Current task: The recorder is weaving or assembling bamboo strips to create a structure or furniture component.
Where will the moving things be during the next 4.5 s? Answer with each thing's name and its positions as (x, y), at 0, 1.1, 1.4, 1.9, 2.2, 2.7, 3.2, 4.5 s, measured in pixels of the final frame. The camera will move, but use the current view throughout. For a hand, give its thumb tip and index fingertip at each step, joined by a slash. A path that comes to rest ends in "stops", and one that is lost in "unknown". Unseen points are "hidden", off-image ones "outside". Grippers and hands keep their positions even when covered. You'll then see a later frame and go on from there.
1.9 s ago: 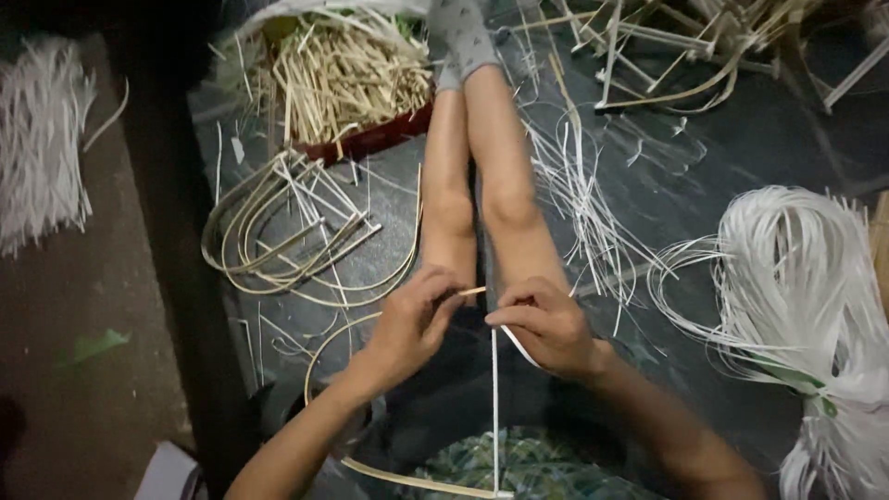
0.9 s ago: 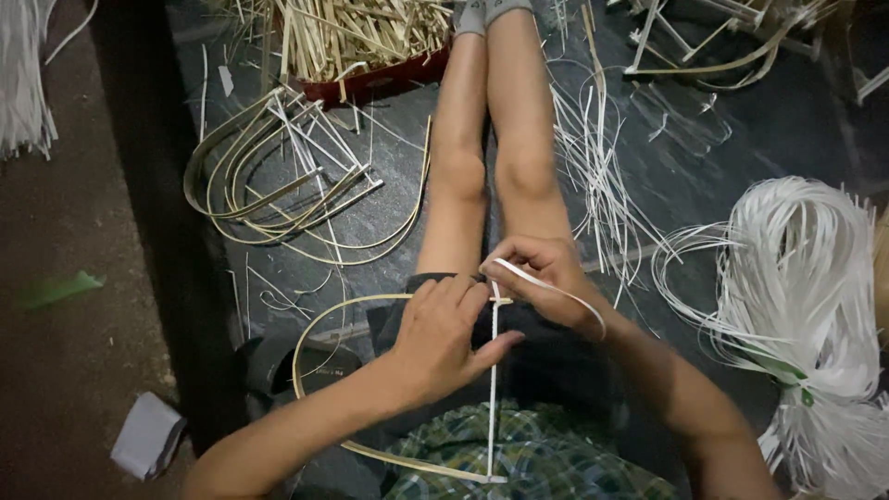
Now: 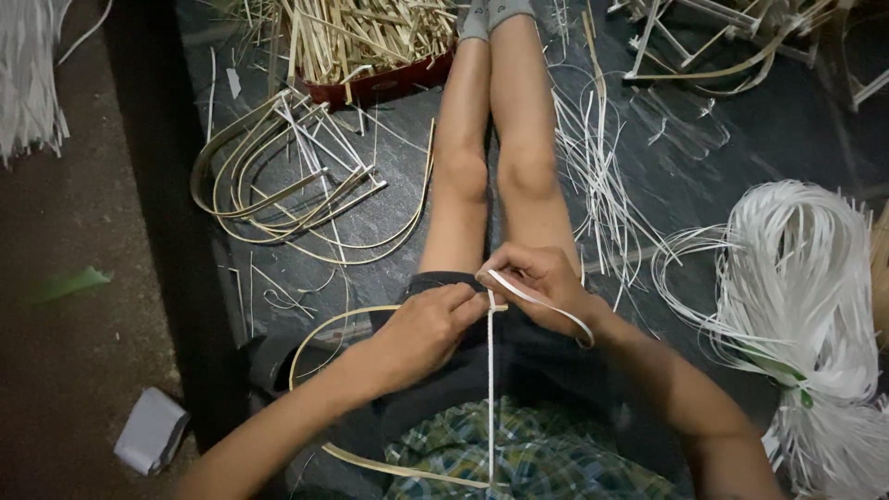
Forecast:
D-shaped bamboo frame with white crossbar: (396, 396) (399, 404) (401, 404) (405, 405) (405, 407) (407, 410) (404, 408) (423, 368)
white binding strip: (545, 304) (538, 324) (585, 272) (547, 258) (550, 257) (569, 268) (572, 281) (519, 292)
left hand: (466, 326)/(488, 303) (473, 329)/(491, 308) (470, 331)/(498, 310) (482, 326)/(501, 311) (476, 332)/(501, 312) (485, 329)/(500, 314) (488, 331)/(499, 320) (474, 267)/(486, 253)
right hand: (486, 279)/(482, 280) (503, 296)/(503, 301) (638, 241)/(643, 247) (521, 326)/(510, 317) (521, 327)/(509, 315) (514, 311)/(524, 310) (512, 315)/(519, 316) (507, 309)/(496, 287)

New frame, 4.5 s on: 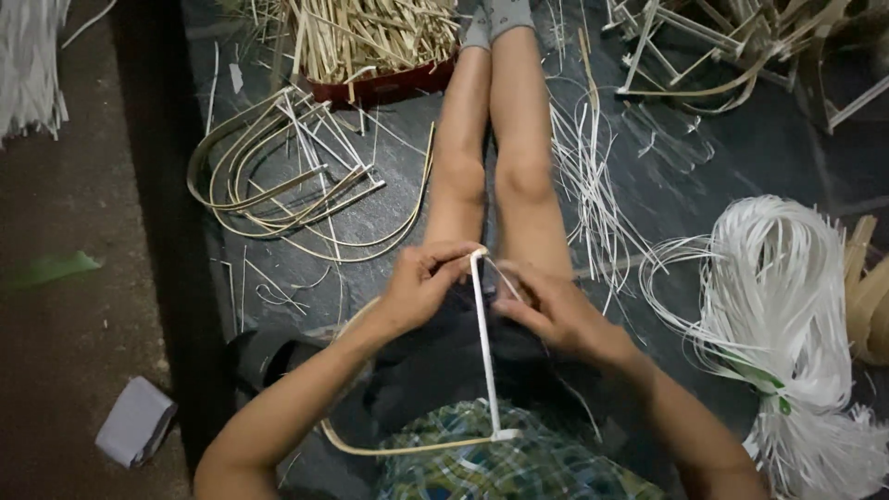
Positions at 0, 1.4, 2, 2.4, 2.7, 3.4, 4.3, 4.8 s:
D-shaped bamboo frame with white crossbar: (414, 361) (414, 399) (420, 399) (408, 348) (387, 341) (378, 217) (461, 294) (446, 360)
white binding strip: (511, 287) (510, 285) (505, 285) (524, 285) (566, 301) (651, 280) (551, 254) (516, 246)
left hand: (468, 263)/(480, 250) (471, 290)/(486, 275) (466, 293)/(483, 273) (432, 241)/(437, 224) (431, 237)/(442, 219) (475, 300)/(468, 298) (467, 250)/(469, 234) (474, 250)/(485, 235)
right hand: (499, 303)/(489, 283) (505, 295)/(501, 280) (500, 291)/(496, 279) (592, 331)/(582, 319) (641, 286)/(627, 261) (839, 367)/(827, 353) (567, 279)/(560, 265) (517, 257)/(521, 251)

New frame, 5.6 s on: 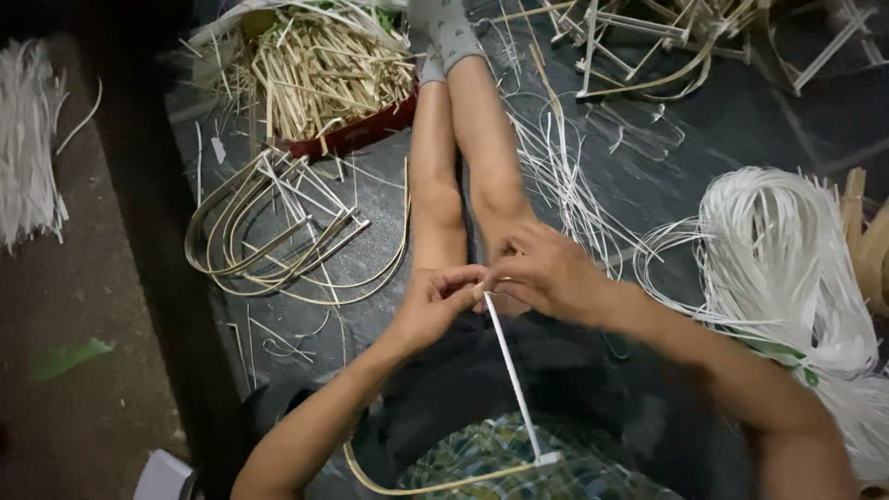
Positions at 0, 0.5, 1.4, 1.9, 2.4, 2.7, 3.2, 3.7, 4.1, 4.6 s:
D-shaped bamboo frame with white crossbar: (444, 403) (388, 331) (439, 431) (471, 443) (444, 348) (249, 198) (313, 177) (382, 160) (423, 180) (362, 191)
white binding strip: (500, 283) (417, 239) (470, 309) (337, 256) (359, 247) (374, 240) (483, 251) (465, 213) (516, 247) (520, 198)
green-handled scissors: hidden (616, 343) (616, 343) (616, 343) (616, 343) (616, 343) (616, 343) (584, 350) (550, 357) (557, 308)
left hand: (482, 290)/(494, 281) (448, 253)/(459, 245) (491, 340)/(507, 347) (535, 374)/(555, 374) (402, 262)/(410, 245) (265, 211)/(281, 215) (325, 187)/(332, 176) (395, 229)/(391, 208) (457, 275)/(458, 264) (428, 273)/(429, 253)
right hand: (499, 291)/(488, 273) (524, 243)/(503, 204) (487, 311)/(470, 304) (394, 271)/(400, 263) (500, 97)/(494, 97) (573, 227)/(562, 237) (620, 310)/(616, 301) (606, 354)/(611, 340) (537, 357)/(527, 327) (558, 305)/(547, 309)

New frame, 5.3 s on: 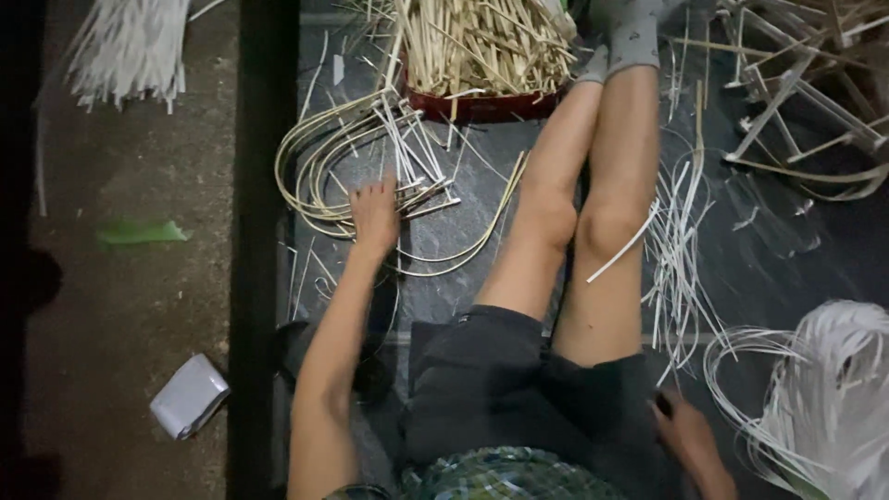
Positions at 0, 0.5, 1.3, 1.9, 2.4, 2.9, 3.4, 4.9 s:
long curved bamboo strip: (461, 254) (495, 231) (426, 243) (354, 217) (356, 187) (370, 189) (354, 187) (512, 302)
left hand: (394, 209)/(385, 169) (479, 242)/(477, 233) (495, 292)/(499, 253) (551, 318)/(571, 293) (523, 291)/(545, 260) (516, 282)/(530, 263) (496, 257)/(503, 235) (551, 316)/(558, 298)
right hand: (655, 408)/(662, 396) (649, 385)/(651, 369) (570, 241)/(558, 236) (462, 142)/(458, 123) (480, 92)/(482, 82) (447, 92)/(446, 86) (544, 53)/(536, 59) (583, 310)/(584, 295)

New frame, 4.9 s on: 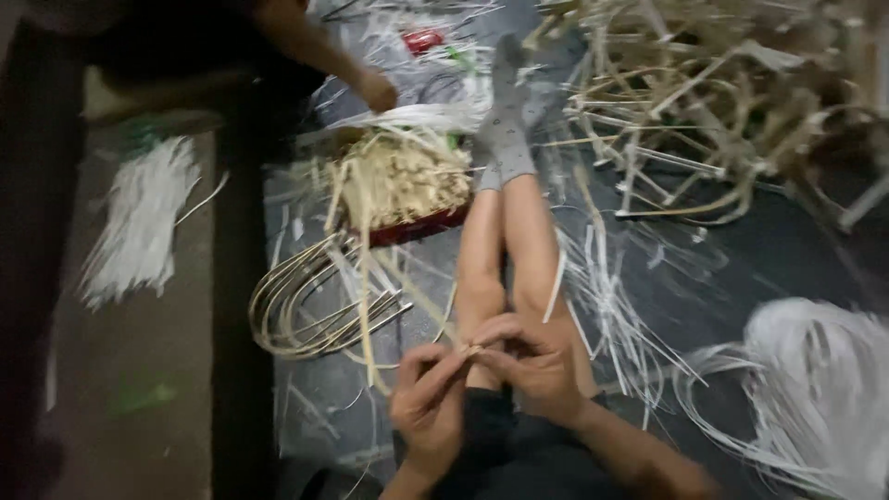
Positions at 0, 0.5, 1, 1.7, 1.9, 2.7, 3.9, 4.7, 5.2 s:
long curved bamboo strip: (368, 347) hidden hidden (348, 298) (335, 304) (363, 276) (377, 362) (376, 374) (366, 370)
short bamboo stick: (438, 317) (466, 352) (496, 389) (415, 373) (430, 357) hidden (477, 373) (461, 376) (466, 374)
white binding strip: hidden hidden hidden (700, 388) (713, 367) (543, 343) (524, 338) (493, 362) (494, 367)
right hand: (484, 356)/(481, 344) (491, 383)/(487, 374) (501, 397)/(508, 397) (715, 352)/(720, 359) (714, 344)/(724, 356) (561, 350)/(556, 343) (531, 335)/(515, 326) (496, 366)/(496, 343) (503, 373)/(500, 351)

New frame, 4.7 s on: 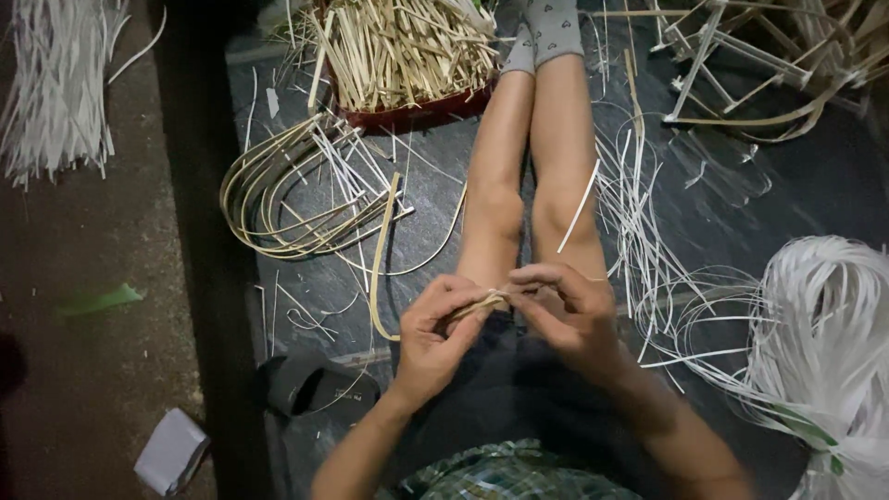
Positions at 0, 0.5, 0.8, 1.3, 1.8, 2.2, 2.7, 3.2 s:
long curved bamboo strip: (374, 299) (363, 294) (342, 291) (361, 297) (358, 286) (391, 278) (364, 284) (368, 271)
short bamboo stick: (472, 307) (479, 307) (495, 311) (466, 321) (492, 311) hidden hidden hidden
white binding strip: (511, 294) (511, 300) (520, 325) (495, 312) (514, 300) (541, 342) (599, 392) (599, 380)
left hand: (480, 313)/(487, 292) (485, 312)/(491, 293) (493, 314)/(506, 295) (489, 325)/(485, 318) (487, 320)/(493, 310) (527, 318)/(540, 304) (536, 343)/(541, 326) (549, 354)/(561, 330)
right hand: (513, 299)/(517, 274) (519, 307)/(519, 282) (526, 331)/(525, 315) (515, 312)/(512, 294) (519, 304)/(536, 304) (538, 380)/(546, 380) (547, 360)/(531, 355) (554, 333)/(548, 346)

